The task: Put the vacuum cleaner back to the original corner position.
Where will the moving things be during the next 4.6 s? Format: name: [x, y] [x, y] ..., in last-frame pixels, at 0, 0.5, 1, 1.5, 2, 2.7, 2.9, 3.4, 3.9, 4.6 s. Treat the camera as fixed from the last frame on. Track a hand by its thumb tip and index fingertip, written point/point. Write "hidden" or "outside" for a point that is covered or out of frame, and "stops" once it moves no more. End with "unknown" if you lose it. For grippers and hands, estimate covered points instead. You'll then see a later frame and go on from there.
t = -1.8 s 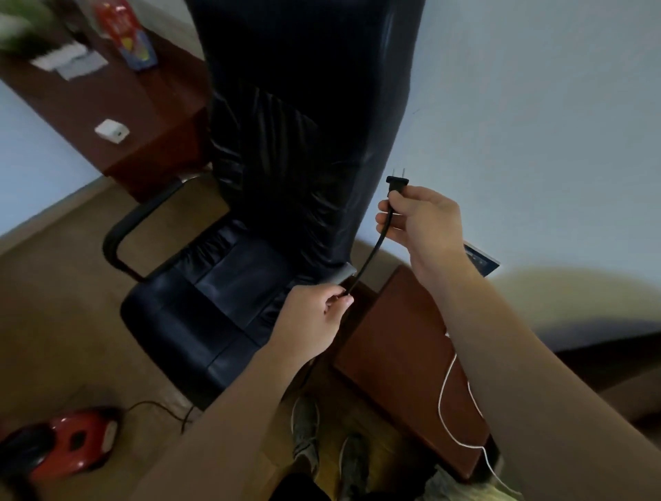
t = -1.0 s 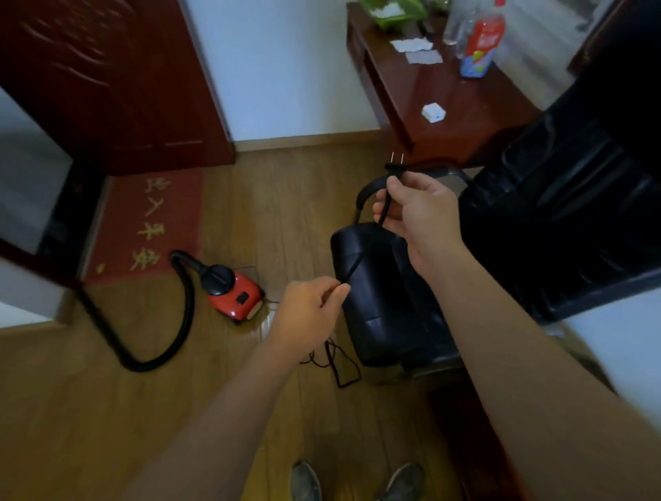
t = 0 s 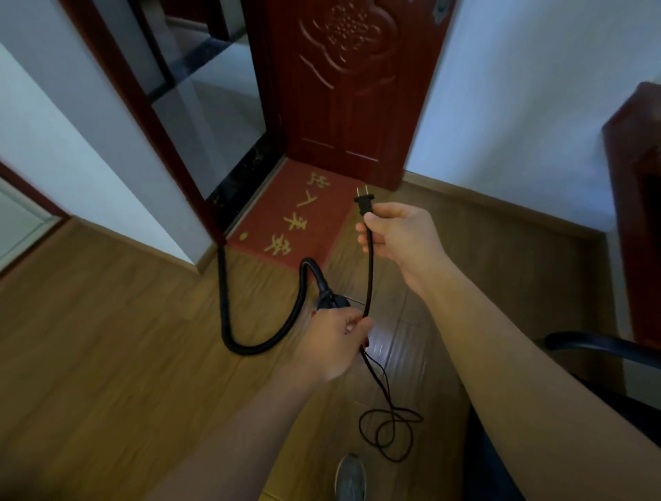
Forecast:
black power cord with plug: [365, 206] [328, 195] [335, 234] [335, 270] [334, 292] [331, 299] [331, 300] [330, 298] [367, 381] [367, 381]
left hand: [367, 317]/[359, 344] [327, 262]/[328, 276] [335, 279]/[335, 290] [343, 313]/[340, 323] [346, 329]/[349, 335] [346, 330]/[349, 337] [344, 328]/[347, 336] [337, 320]/[334, 327] [270, 304]/[252, 307] [224, 309]/[209, 308]
right hand: [368, 220]/[368, 210] [318, 190]/[314, 181] [328, 228]/[323, 225] [335, 272]/[330, 272] [333, 294]/[330, 293] [329, 296]/[328, 294] [328, 297]/[328, 293] [327, 288]/[329, 285] [263, 279]/[274, 274] [211, 287]/[225, 283]

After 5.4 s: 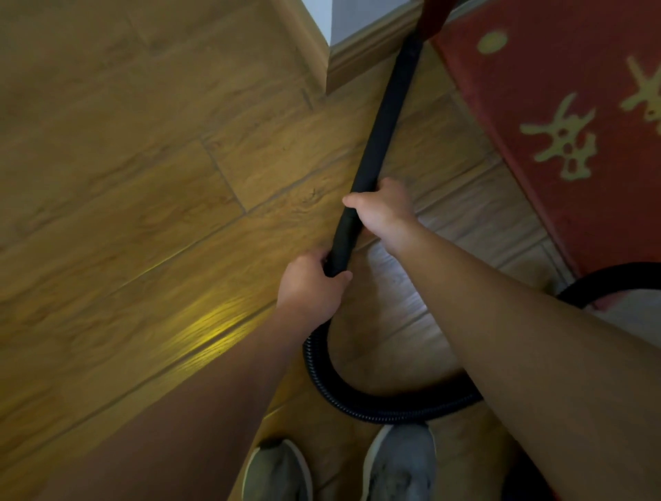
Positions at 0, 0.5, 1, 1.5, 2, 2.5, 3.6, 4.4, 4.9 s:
red and black vacuum cleaner: [527, 486] [527, 486] [527, 486] [527, 486] [527, 486] [527, 486] outside outside hidden
black vacuum wand with hose: [374, 160] [410, 137] [565, 188] outside outside outside outside hidden hidden
left hand: [348, 268]/[341, 262] [382, 331]/[367, 323] outside/[492, 495] outside outside outside outside unknown
right hand: [342, 196]/[358, 194] [371, 212]/[378, 201] [525, 360]/[502, 327] outside outside outside outside unknown

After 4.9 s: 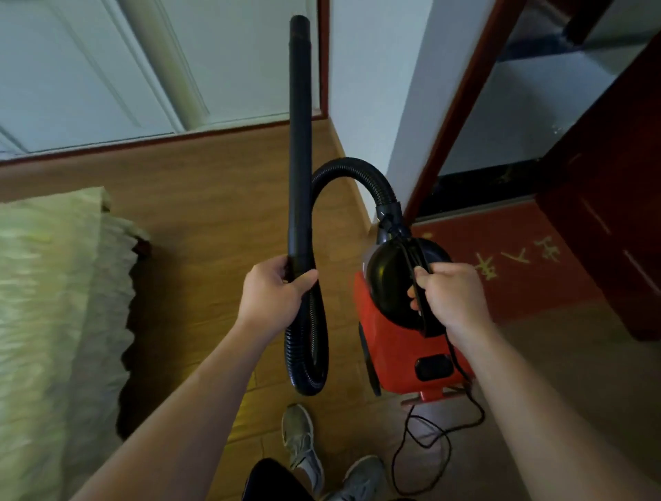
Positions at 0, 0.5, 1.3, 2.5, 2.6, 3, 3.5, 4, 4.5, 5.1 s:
red and black vacuum cleaner: [408, 320] [285, 237] [113, 82] outside outside outside outside outside outside outside
black power cord with plug: [393, 226] [234, 118] outside outside outside outside outside outside outside outside
black vacuum wand with hose: [301, 150] outside outside outside outside outside outside outside outside outside
left hand: [315, 267]/[312, 267] [80, 178]/[81, 193] outside outside outside outside outside outside outside outside
right hand: [417, 271]/[408, 285] [248, 151]/[238, 166] outside outside outside outside outside outside outside outside

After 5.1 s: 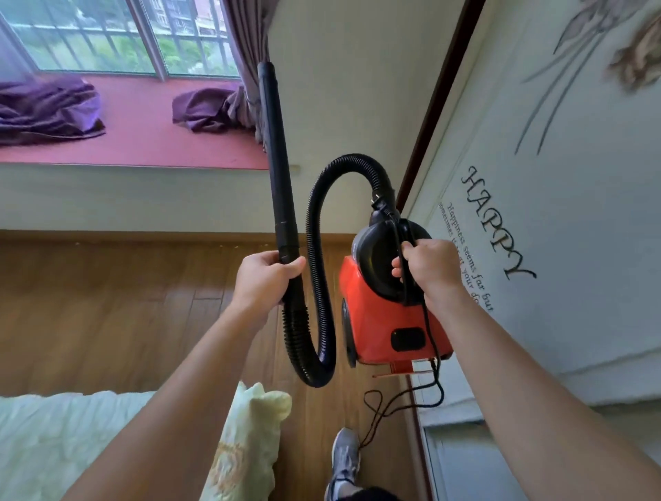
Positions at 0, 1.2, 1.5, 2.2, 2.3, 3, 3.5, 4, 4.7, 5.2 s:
red and black vacuum cleaner: [393, 295] [365, 244] [365, 265] [361, 294] [360, 297] [360, 306] stops
black power cord with plug: [385, 209] [365, 211] [362, 235] [358, 268] [358, 270] [358, 281] stops
black vacuum wand with hose: [279, 165] [324, 181] [323, 208] [324, 248] [326, 252] [333, 272] [333, 271] [329, 273] [321, 283] [323, 280]
left hand: [302, 256]/[300, 258] [330, 230]/[327, 230] [331, 251]/[329, 250] [330, 287]/[325, 286] [331, 290]/[326, 289] [337, 306]/[334, 305] [339, 305]/[335, 304] [337, 305]/[333, 304] [335, 307]/[326, 304] [336, 303]/[320, 298]
right hand: [408, 244]/[395, 254] [376, 234]/[370, 238] [373, 255]/[367, 259] [367, 285]/[361, 289] [367, 287]/[362, 291] [366, 297]/[362, 300] [368, 299]/[364, 300] [368, 298]/[365, 298] [369, 299]/[366, 299] [368, 297]/[372, 297]

